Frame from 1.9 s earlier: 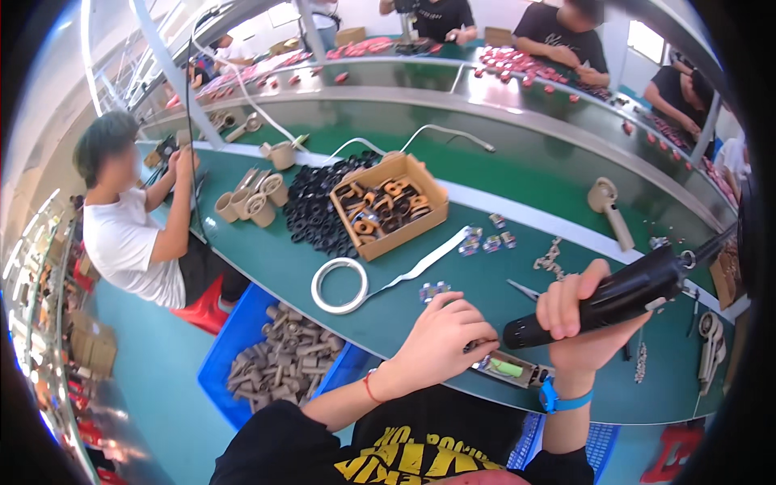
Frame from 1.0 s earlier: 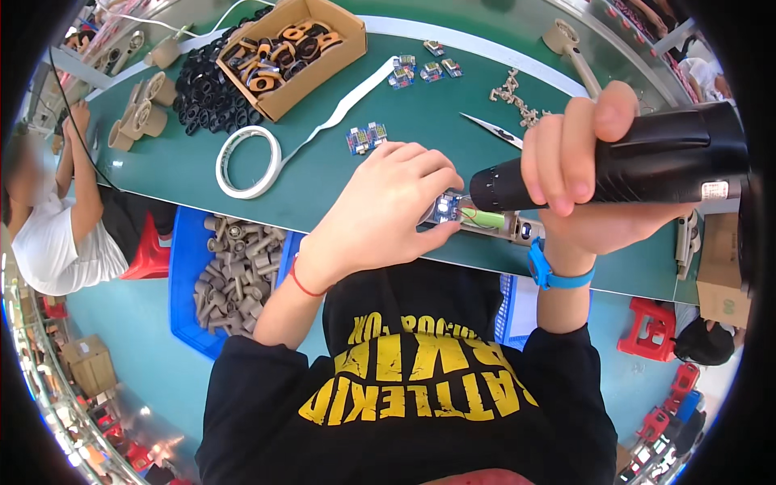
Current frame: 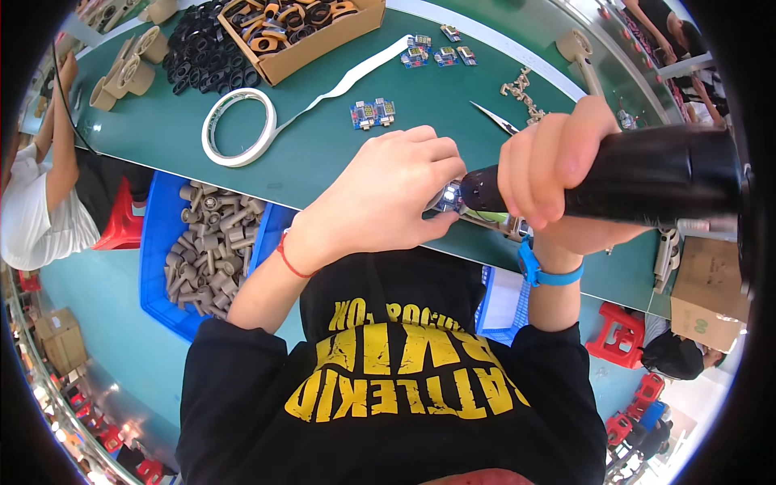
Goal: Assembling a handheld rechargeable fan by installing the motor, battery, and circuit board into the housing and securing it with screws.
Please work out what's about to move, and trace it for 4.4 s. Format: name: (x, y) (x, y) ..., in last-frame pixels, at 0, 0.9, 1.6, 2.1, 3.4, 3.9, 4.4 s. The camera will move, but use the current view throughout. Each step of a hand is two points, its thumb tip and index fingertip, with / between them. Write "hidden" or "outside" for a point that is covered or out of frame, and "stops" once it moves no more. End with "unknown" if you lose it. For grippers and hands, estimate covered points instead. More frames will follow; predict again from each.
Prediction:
black electric screwdriver: (618, 179) (522, 156) (643, 197) (654, 211) stops
beige fan body with green battery and circuit board: (468, 211) (463, 213) (461, 203) (457, 208) (457, 204) (463, 196) (449, 201)
left hand: (446, 211)/(454, 179) (440, 217)/(447, 188) (432, 212)/(454, 185) (427, 220)/(447, 192) (434, 213)/(448, 188) (438, 203)/(454, 179) (427, 207)/(440, 183)
right hand: (688, 216)/(582, 159) (620, 148)/(506, 171) (675, 175)/(653, 176) (687, 209)/(701, 196) (582, 306)/(598, 299) unknown

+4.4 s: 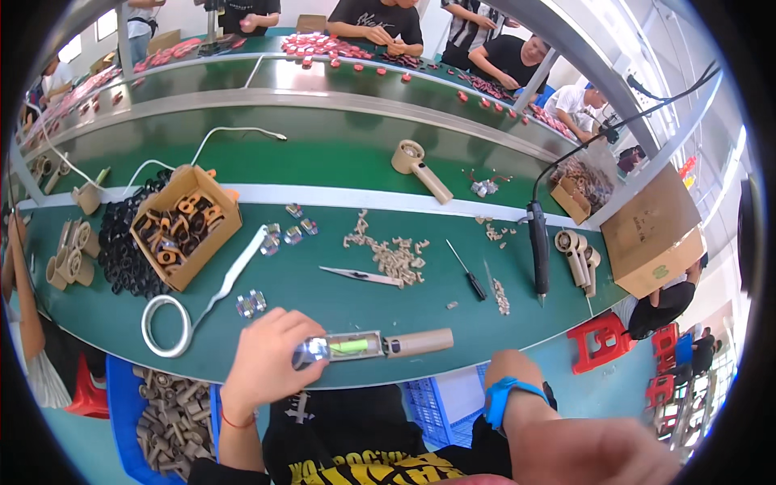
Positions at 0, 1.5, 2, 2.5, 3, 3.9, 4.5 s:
beige fan handle cover: (418, 343) (448, 308) (439, 313) (358, 353) (353, 353) stops
left hand: (319, 357)/(319, 338) (320, 373)/(335, 334) (316, 370)/(332, 332) (333, 380)/(341, 313) (329, 375)/(340, 317) (338, 381)/(341, 323) (337, 380)/(341, 323)

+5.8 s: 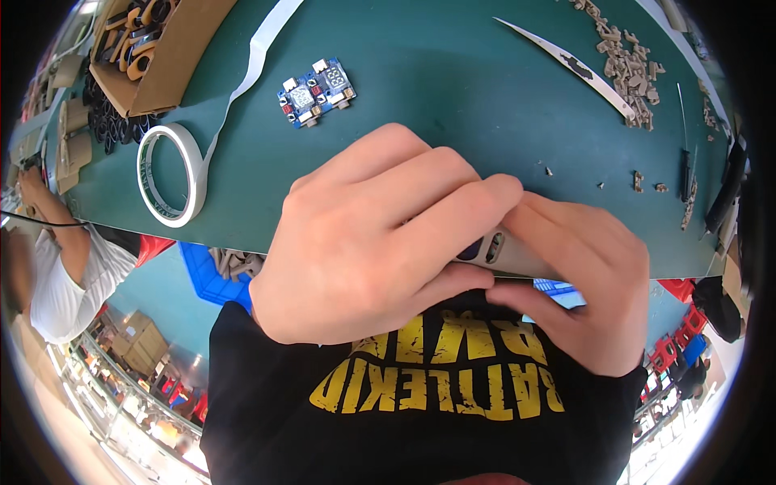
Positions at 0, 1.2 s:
beige fan body with green battery and circuit board: (468, 247) (90, 417)
left hand: (468, 274)/(505, 188) (166, 458)/(117, 126)
right hand: (523, 278)/(523, 211) (332, 405)/(349, 358)

